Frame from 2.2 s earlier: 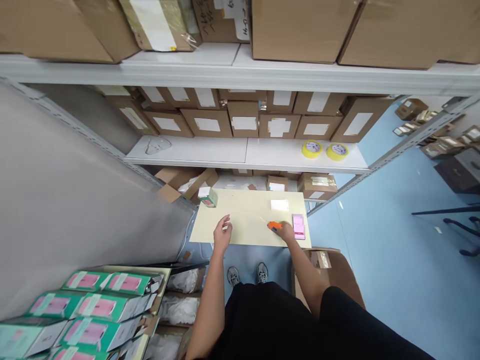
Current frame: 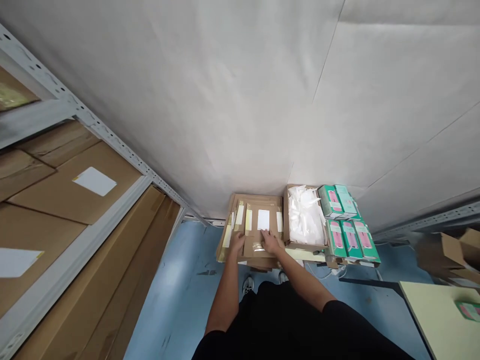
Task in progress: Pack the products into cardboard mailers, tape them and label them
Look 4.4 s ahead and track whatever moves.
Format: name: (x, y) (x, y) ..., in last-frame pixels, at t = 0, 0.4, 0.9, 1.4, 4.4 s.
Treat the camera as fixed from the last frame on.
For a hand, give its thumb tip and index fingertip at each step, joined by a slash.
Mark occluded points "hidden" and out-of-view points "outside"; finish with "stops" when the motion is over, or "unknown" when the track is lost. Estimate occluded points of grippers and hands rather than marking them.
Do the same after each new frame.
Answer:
brown cardboard mailer box: (260, 228) (257, 229) (253, 227) (246, 223) outside
left hand: (249, 236)/(248, 234) (252, 236)/(249, 229) (243, 231)/(244, 223) (230, 221)/(234, 212) unknown
right hand: (264, 244)/(261, 231) (263, 242)/(262, 228) (266, 233)/(270, 223) unknown

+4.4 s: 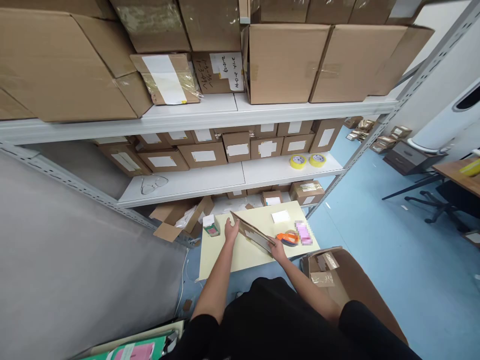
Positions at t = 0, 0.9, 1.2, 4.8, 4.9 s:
right hand: (266, 242)/(263, 236) (263, 241)/(264, 229) (263, 241)/(263, 231) (286, 238)/(288, 235) (287, 237)/(288, 233)

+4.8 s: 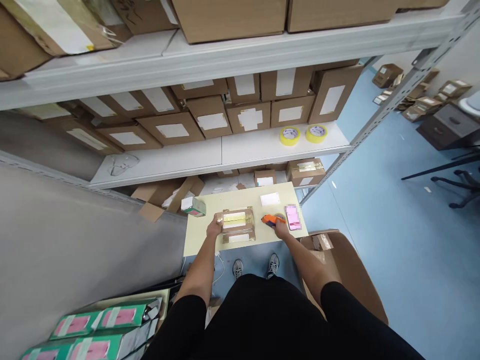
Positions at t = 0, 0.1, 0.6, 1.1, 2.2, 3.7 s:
orange and blue tape dispenser: (271, 220) (269, 218) (239, 222) (239, 224) (232, 220) (231, 221)
brown cardboard mailer box: hidden (237, 224) (236, 226) (229, 231) (227, 231) (236, 228)
right hand: (270, 224)/(272, 221) (270, 224)/(272, 219) (237, 228)/(239, 220) (237, 231)/(241, 222) (232, 220)/(238, 221) (230, 221)/(241, 216)

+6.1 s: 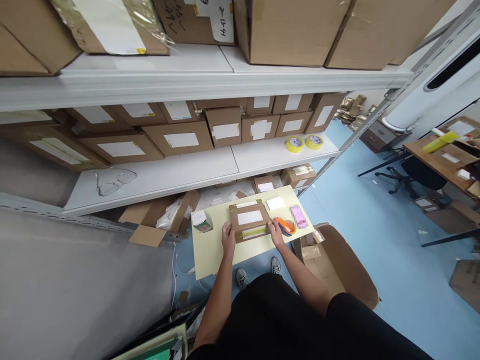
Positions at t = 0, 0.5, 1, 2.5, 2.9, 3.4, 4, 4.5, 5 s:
brown cardboard mailer box: (250, 220) (249, 220) (251, 221) (255, 235) (254, 244) outside outside outside outside
left hand: (232, 229)/(227, 221) (237, 234)/(230, 222) (237, 243)/(230, 229) (252, 253)/(252, 252) (258, 263)/(256, 263) (255, 356)/outside outside outside outside
right hand: (270, 223)/(269, 221) (266, 232)/(266, 221) unknown

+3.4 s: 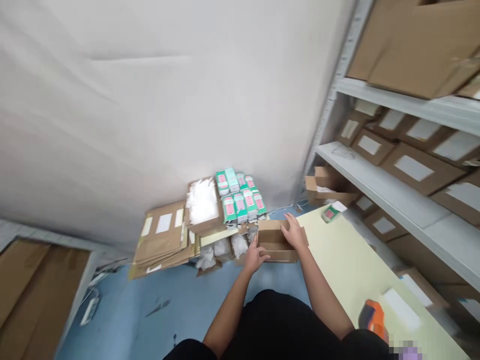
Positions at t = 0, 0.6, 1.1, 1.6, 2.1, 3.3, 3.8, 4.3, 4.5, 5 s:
brown cardboard mailer box: (276, 241) (195, 249) (193, 243) (194, 246) (195, 242) (353, 239) (347, 233) stops
green and pink product box: (332, 212) (332, 212) (332, 212) (332, 212) (332, 212) (332, 212) (332, 212) (324, 203) (325, 204) (334, 201)
white packing filler piece: hidden hidden (201, 213) (193, 201) (192, 251) (342, 237) (337, 230) stops
left hand: (268, 258)/(266, 254) (197, 266)/(195, 263) (199, 261)/(197, 258) (197, 260)/(196, 257) (199, 261)/(198, 260) (329, 243)/(331, 244) (325, 213)/(327, 214) (321, 203)/(331, 195) (322, 204)/(330, 197) (331, 191)/(343, 187)
right hand: (282, 225)/(283, 215) (202, 224)/(202, 213) (201, 216)/(206, 209) (196, 206)/(196, 200) (206, 241)/(205, 229) (360, 251)/(371, 243) (342, 218)/(349, 216) (322, 201)/(328, 196) (323, 202)/(327, 196) (333, 208)/(348, 207)

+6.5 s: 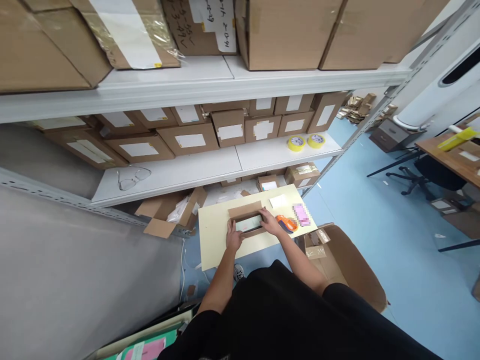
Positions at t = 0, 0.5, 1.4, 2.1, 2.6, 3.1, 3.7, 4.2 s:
brown cardboard mailer box: (248, 221) (263, 237) outside outside outside outside outside outside
green and pink product box: (249, 223) (262, 239) outside outside outside outside outside outside
left hand: (245, 240)/(243, 233) (261, 256)/(261, 255) outside outside outside outside outside outside
right hand: (262, 223)/(257, 210) (273, 231)/(265, 220) outside outside outside outside outside outside

